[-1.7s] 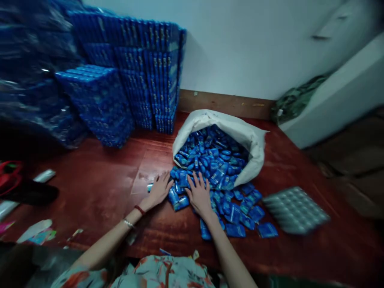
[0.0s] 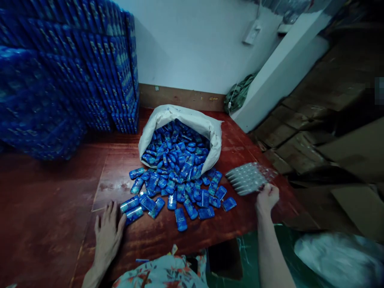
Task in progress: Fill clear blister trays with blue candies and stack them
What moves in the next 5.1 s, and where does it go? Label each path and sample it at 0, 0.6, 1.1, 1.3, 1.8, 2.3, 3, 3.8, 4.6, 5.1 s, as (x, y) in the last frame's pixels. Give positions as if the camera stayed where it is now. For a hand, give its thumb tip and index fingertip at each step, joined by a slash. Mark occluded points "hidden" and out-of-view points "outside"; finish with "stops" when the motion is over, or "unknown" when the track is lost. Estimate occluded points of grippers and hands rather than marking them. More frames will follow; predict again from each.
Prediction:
clear blister tray: (255, 175) (146, 237) (148, 238) (146, 237) (146, 237) (146, 237) (151, 236) (151, 238) (150, 241) (148, 236)
blue candy pack: hidden hidden (146, 202) (138, 200) (125, 214) (115, 213) (139, 213) (145, 216) stops
blue candy pack: hidden hidden (156, 206) (155, 206) (156, 197) (162, 220) (165, 217) (159, 219) (156, 215) (155, 212)
left hand: (122, 216)/(116, 202) (132, 199)/(127, 180) (143, 202)/(150, 196) (136, 200)/(137, 194) (129, 222)/(129, 207) (117, 222)/(120, 210) (140, 216)/(142, 210) (138, 224)/(148, 217) (143, 222)/(151, 214) (141, 204)/(142, 189)
right hand: (269, 182)/(262, 183) (178, 256)/(169, 258) (174, 225)/(164, 226) (171, 207)/(159, 205) (163, 201)/(160, 196) (165, 230)/(164, 215) (170, 213)/(170, 214) (165, 227)/(161, 213) (158, 212)/(155, 216) (151, 182)/(151, 172)

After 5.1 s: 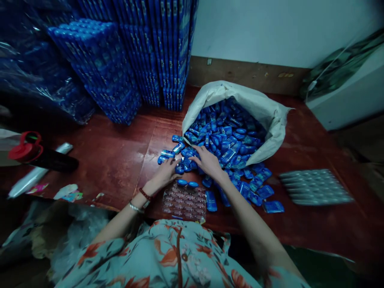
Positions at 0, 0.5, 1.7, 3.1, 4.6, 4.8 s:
blue candy pack: (167, 154) (166, 169) (183, 185) (181, 182) stops
blue candy pack: hidden (210, 175) (193, 183) stops
blue candy pack: hidden (158, 161) (158, 161) (180, 191) (180, 187) (180, 187)
blue candy pack: hidden hidden hidden (180, 165) (176, 197) (178, 199)
blue candy pack: hidden hidden hidden (190, 166) (188, 201) (189, 201)
left hand: (180, 173)/(182, 161) (165, 177)/(169, 167) (175, 186)/(180, 179) (178, 200)/(185, 196) (170, 199)/(179, 193) (169, 203)/(179, 197)
right hand: (191, 157)/(193, 149) (215, 179)/(211, 173) (194, 190)/(192, 183) (189, 200)/(183, 196) (196, 206)/(188, 199) (192, 205)/(186, 200)

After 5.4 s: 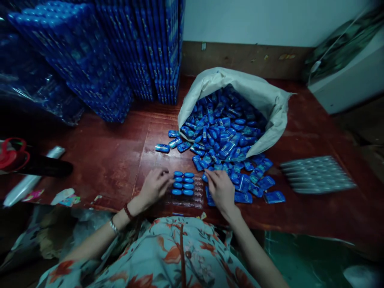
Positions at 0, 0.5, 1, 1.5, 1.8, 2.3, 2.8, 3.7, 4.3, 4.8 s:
clear blister tray: (183, 190) (183, 190) (183, 190) (181, 185) (181, 184) (181, 177) (182, 174) stops
blue candy pack: (178, 174) (178, 174) (178, 174) (181, 169) (182, 167) (178, 162) (176, 159) (176, 159) (177, 160) (180, 158)
blue candy pack: (189, 174) (189, 174) (189, 174) (191, 173) (192, 172) (188, 163) (186, 159) (186, 159) (187, 159) (190, 159)
blue candy pack: (178, 179) (178, 179) (178, 179) (179, 173) (180, 172) (177, 167) (177, 164) (177, 164) (177, 165) (180, 162)
blue candy pack: (188, 180) (188, 180) (188, 180) (190, 178) (190, 176) (187, 168) (187, 163) stops
blue candy pack: (178, 186) (178, 186) (178, 186) (178, 179) (178, 178) (176, 172) (177, 169) (177, 169) (178, 170) (179, 167)
blue candy pack: (188, 186) (188, 186) (188, 186) (188, 183) (188, 182) (186, 173) (187, 168) stops
blue candy pack: (177, 192) (177, 192) (177, 192) (176, 185) (176, 183) (175, 177) (177, 174) (177, 174) (179, 176) (178, 172)
blue candy pack: (188, 193) (188, 193) (188, 193) (186, 190) (186, 188) (186, 178) (188, 174) stops
blue candy pack: (162, 148) (160, 154) (170, 198) (172, 193) (173, 193) (176, 184) (178, 180) (178, 180) (179, 181) (178, 177)
blue candy pack: (198, 163) (197, 164) (202, 201) (194, 199) (186, 197) (185, 185) (188, 179) stops
blue candy pack: hidden hidden (176, 143) (176, 143) (176, 143) (176, 143) (176, 143) (156, 182) (177, 187) (176, 184)
blue candy pack: (212, 195) (212, 195) (212, 195) (212, 195) (212, 195) (212, 195) (212, 195) (197, 197) (194, 186) (189, 184)
left hand: (171, 178)/(174, 173) (163, 158)/(161, 152) (168, 202)/(171, 196) (165, 197)/(173, 192) (166, 198)/(174, 193) (171, 188)/(177, 182) (171, 144)/(171, 141) (153, 181)/(148, 177) (175, 192)/(182, 187) (170, 189)/(181, 181)
right hand: (207, 175)/(203, 169) (198, 167)/(195, 159) (205, 200)/(202, 201) (200, 207)/(193, 196) (194, 203)/(182, 197) (185, 188)/(179, 182) (210, 199)/(217, 195) (200, 191)/(199, 185) (199, 190)/(196, 184) (189, 189)/(186, 182)

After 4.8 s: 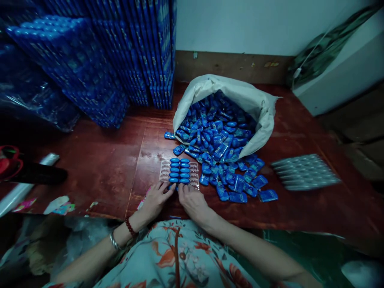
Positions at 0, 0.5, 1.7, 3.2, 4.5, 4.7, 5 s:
blue candy pack: (179, 150) (179, 150) (156, 168) (167, 159) hidden hidden hidden
blue candy pack: hidden (205, 157) (205, 165) (196, 163) hidden hidden hidden
left hand: (167, 192)/(177, 184) (170, 151)/(170, 150) (157, 172)/(157, 164) (163, 162)/(166, 161) (162, 156)/(168, 155) stops
right hand: (185, 191)/(182, 184) (201, 163)/(200, 158) (203, 167)/(204, 161) (204, 166)/(194, 162) (171, 188)/(168, 182) (170, 185)/(168, 179) (166, 192)/(168, 188)

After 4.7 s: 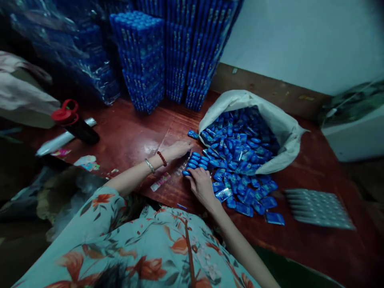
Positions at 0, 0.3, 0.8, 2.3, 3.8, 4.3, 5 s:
blue candy pack: hidden hidden (203, 182) hidden (215, 161) stops
left hand: (186, 149)/(190, 148) (186, 150)/(190, 149) (186, 149)/(189, 149) (187, 153)/(190, 154) (185, 156)/(187, 152) (188, 156)/(189, 159) (216, 193)/(223, 188)
right hand: (188, 175)/(186, 170) (184, 179)/(185, 177) (212, 180)/(208, 177) (193, 178)/(189, 168) (214, 169)/(208, 163) (214, 167)/(209, 168) (219, 174)/(217, 164)

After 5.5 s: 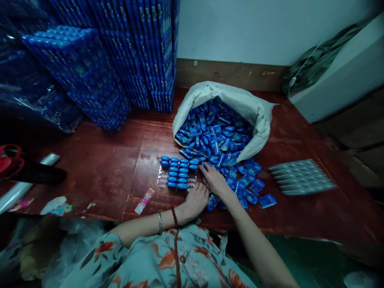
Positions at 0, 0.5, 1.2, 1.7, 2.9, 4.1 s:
blue candy pack: hidden (159, 185) (164, 164) stops
blue candy pack: hidden (201, 176) (193, 171) stops
blue candy pack: hidden hidden hidden (210, 203) (201, 181) (190, 177)
left hand: (204, 193)/(207, 187) (156, 187)/(159, 181) (163, 171)/(166, 174) (162, 180)/(169, 171) (151, 178)/(153, 173) (156, 178)/(166, 168)
right hand: (205, 176)/(198, 166) (206, 178)/(202, 173) (196, 176)/(191, 175) (203, 175)/(199, 165) (204, 182)/(202, 179) (191, 179)/(187, 179)

